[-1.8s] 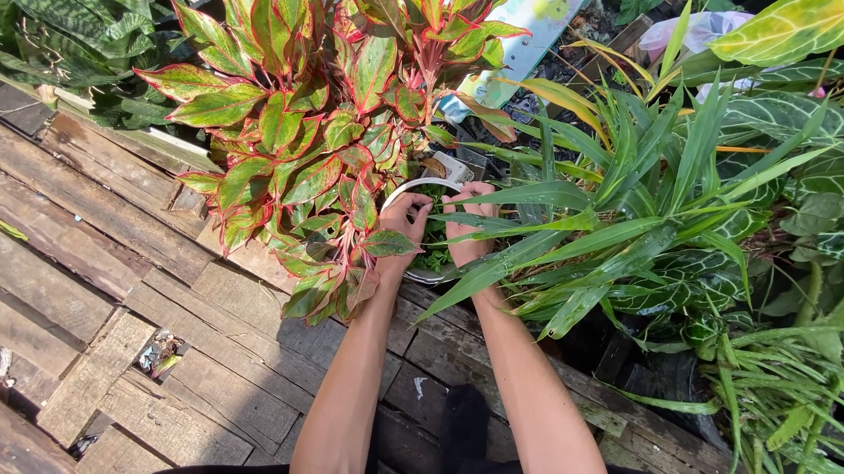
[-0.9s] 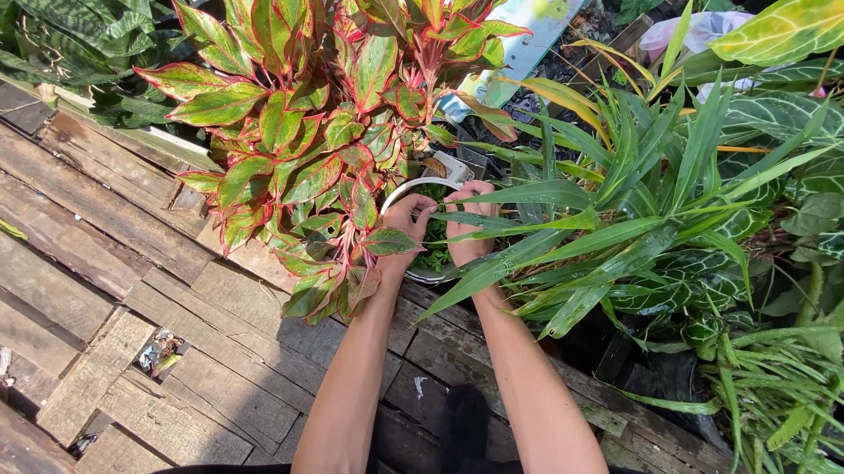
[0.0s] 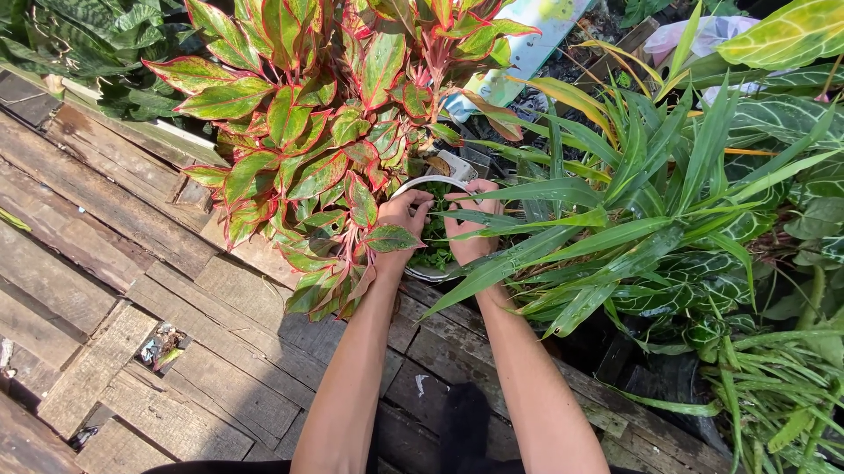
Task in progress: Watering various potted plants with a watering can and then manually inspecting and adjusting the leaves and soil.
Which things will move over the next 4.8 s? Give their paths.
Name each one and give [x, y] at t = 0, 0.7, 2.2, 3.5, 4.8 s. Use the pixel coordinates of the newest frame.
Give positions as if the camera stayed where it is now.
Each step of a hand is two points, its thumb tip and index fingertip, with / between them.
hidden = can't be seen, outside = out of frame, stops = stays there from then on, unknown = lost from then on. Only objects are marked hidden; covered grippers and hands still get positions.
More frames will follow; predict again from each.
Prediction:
left hand: [427, 201]/[431, 197] [431, 201]/[433, 201] [433, 210]/[429, 212] [438, 209]/[435, 214] [446, 205]/[443, 202]

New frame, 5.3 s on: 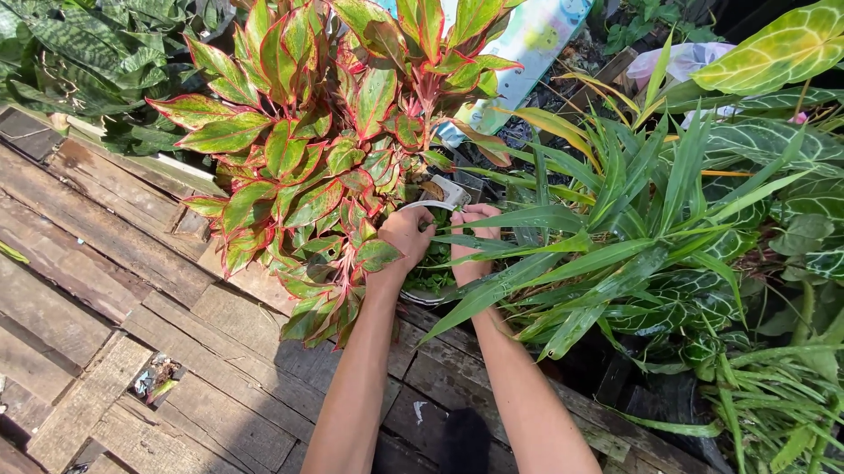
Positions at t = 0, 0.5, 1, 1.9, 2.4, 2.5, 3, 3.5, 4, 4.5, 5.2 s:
right hand: [457, 210]/[457, 219] [461, 217]/[464, 218] [446, 227]/[446, 228] [484, 212]/[485, 215] [472, 218]/[470, 215] [465, 222]/[460, 214] [443, 227]/[446, 229] [449, 227]/[452, 230] [445, 231]/[447, 226] stops

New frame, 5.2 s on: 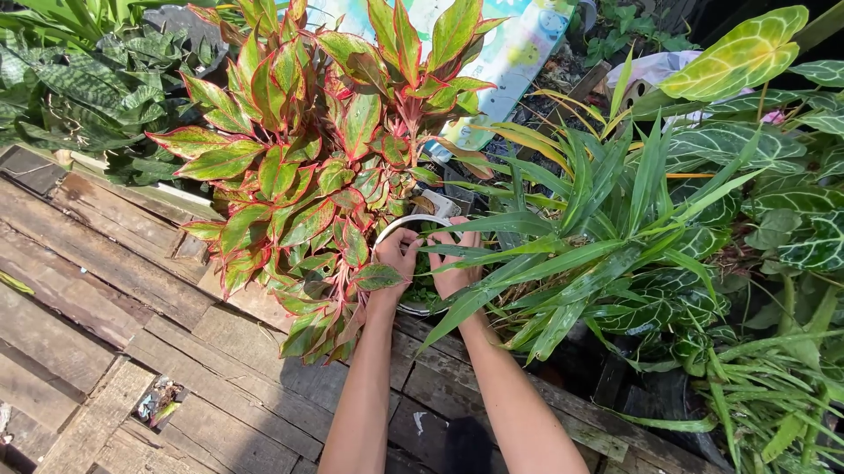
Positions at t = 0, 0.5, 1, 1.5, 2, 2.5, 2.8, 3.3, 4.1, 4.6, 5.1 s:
left hand: [420, 236]/[417, 238] [412, 238]/[412, 239] [416, 238]/[418, 236] [414, 239]/[415, 231] [415, 241]/[416, 235] [413, 239]/[415, 237] [415, 238]/[417, 237] [412, 241]/[415, 242] [400, 235]/[405, 239] [400, 227]/[405, 229] [413, 235]/[410, 228]
right hand: [430, 238]/[435, 241] [435, 235]/[439, 240] [428, 246]/[425, 236] [424, 244]/[426, 240] [428, 239]/[431, 242] [433, 238]/[438, 239] [428, 242]/[426, 236] [428, 238]/[431, 242] [439, 230]/[440, 234] stops

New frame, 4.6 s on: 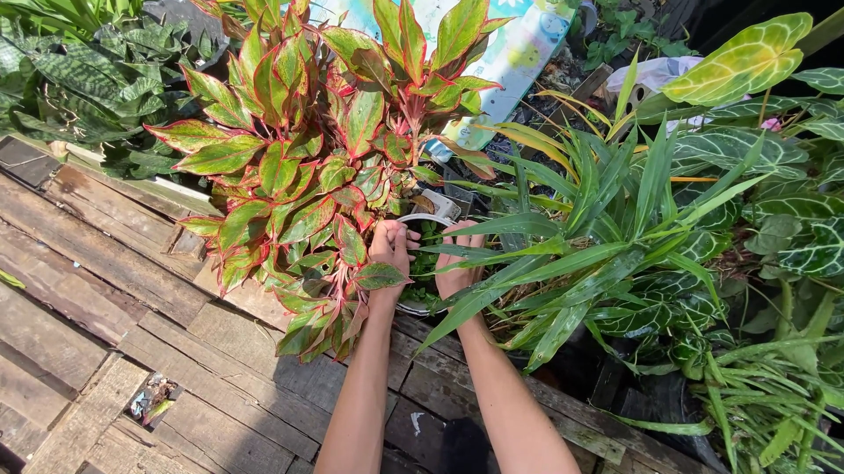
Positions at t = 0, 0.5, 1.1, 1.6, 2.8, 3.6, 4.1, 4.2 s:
left hand: [401, 228]/[406, 230] [414, 236]/[412, 229] [413, 245]/[413, 244] [420, 235]/[414, 231] [419, 239]/[418, 233] [409, 256]/[416, 251] [417, 272]/[421, 272] [414, 267]/[418, 267]
right hand: [448, 231]/[446, 236] [445, 235]/[440, 234] [436, 238]/[439, 234] [425, 246]/[427, 240] [424, 240]/[426, 244] [440, 238]/[435, 237] stops

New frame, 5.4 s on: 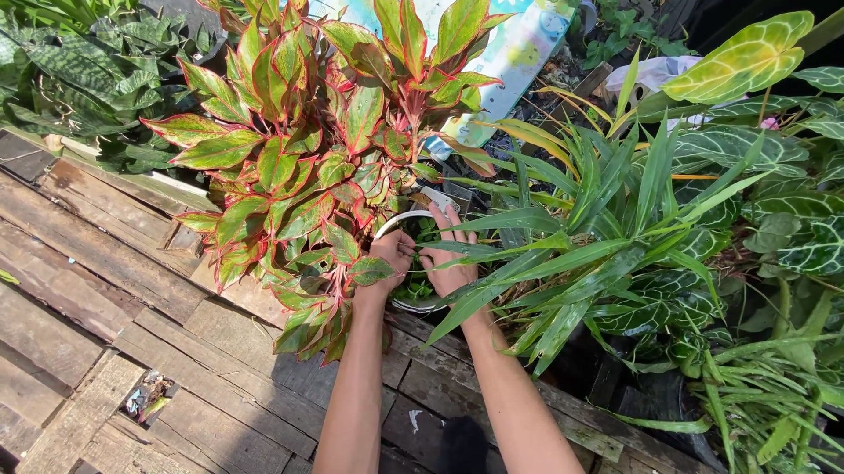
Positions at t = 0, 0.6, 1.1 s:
right hand: [421, 257]/[421, 258] [425, 246]/[428, 213] [429, 244]/[426, 225]

